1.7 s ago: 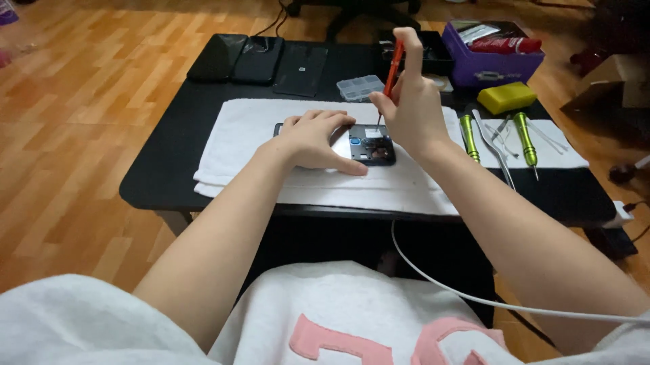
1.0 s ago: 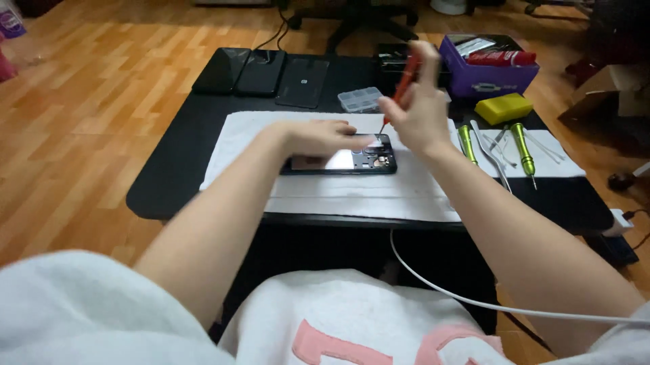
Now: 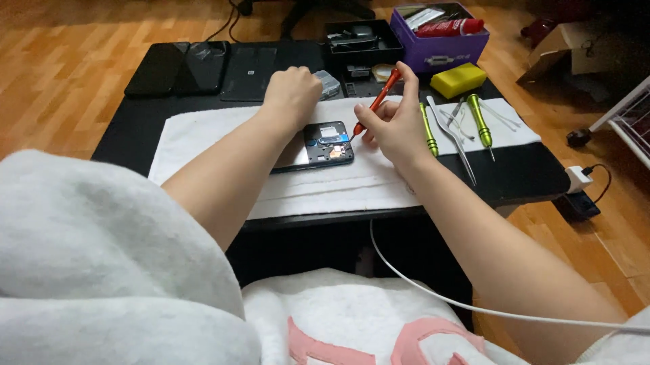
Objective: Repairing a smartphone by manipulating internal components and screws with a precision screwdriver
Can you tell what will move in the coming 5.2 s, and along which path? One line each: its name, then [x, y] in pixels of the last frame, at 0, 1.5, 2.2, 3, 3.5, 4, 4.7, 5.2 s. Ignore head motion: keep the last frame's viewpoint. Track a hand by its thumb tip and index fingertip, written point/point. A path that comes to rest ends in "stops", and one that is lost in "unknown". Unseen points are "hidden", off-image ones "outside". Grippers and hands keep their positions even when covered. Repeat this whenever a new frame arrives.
red precision screwdriver: [377, 102] [377, 104] [376, 105] [378, 103] [378, 104] [376, 104] [376, 103] [396, 79]
left hand: [309, 96]/[309, 96] [287, 84]/[305, 83] [291, 95]/[303, 94] [297, 90]/[299, 91] [300, 101]/[306, 92] [289, 87]/[307, 74] [297, 92]/[302, 79] [303, 61]/[309, 68]
right hand: [356, 108]/[396, 65] [357, 109]/[398, 65] [356, 109]/[398, 65] [358, 110]/[399, 64] [358, 110]/[397, 65] [356, 110]/[397, 65] [355, 110]/[395, 65] [378, 77]/[381, 87]

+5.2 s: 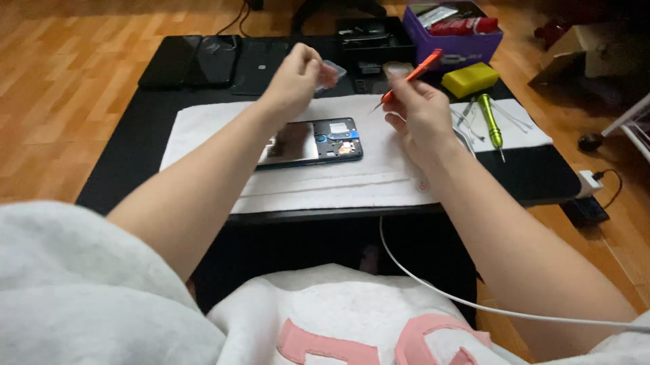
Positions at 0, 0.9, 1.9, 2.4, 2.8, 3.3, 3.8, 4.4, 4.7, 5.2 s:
red precision screwdriver: [409, 78] [399, 38] [366, 37] [351, 60] [345, 68] [340, 72] [340, 73] stops
left hand: [316, 60]/[322, 66] [334, 72]/[346, 81] [322, 88]/[334, 93] [313, 117]/[340, 118] [314, 119]/[343, 111] [318, 111]/[338, 102] [318, 110]/[334, 101] [313, 116]/[322, 116] stops
right hand: [391, 76]/[393, 86] [374, 30]/[379, 40] [335, 47]/[346, 52] [326, 73]/[336, 77] [325, 83]/[333, 84] [320, 93]/[331, 97] [319, 95]/[331, 98] [324, 95]/[332, 96] stops

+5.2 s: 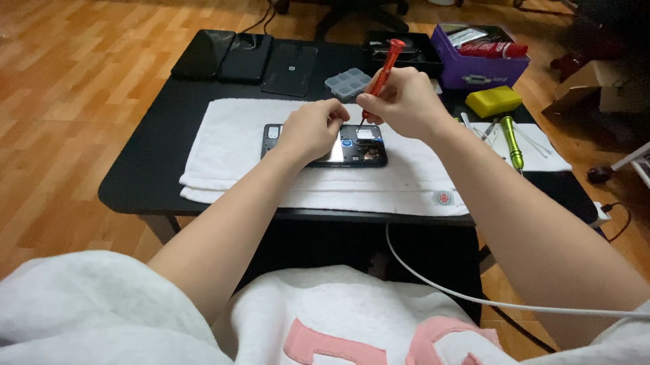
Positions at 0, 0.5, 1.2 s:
left hand: [338, 117]/[348, 121] [354, 133]/[352, 122] [354, 134]/[359, 125]
right hand: [359, 99]/[364, 100] [354, 97]/[389, 20] [355, 97]/[391, 36]

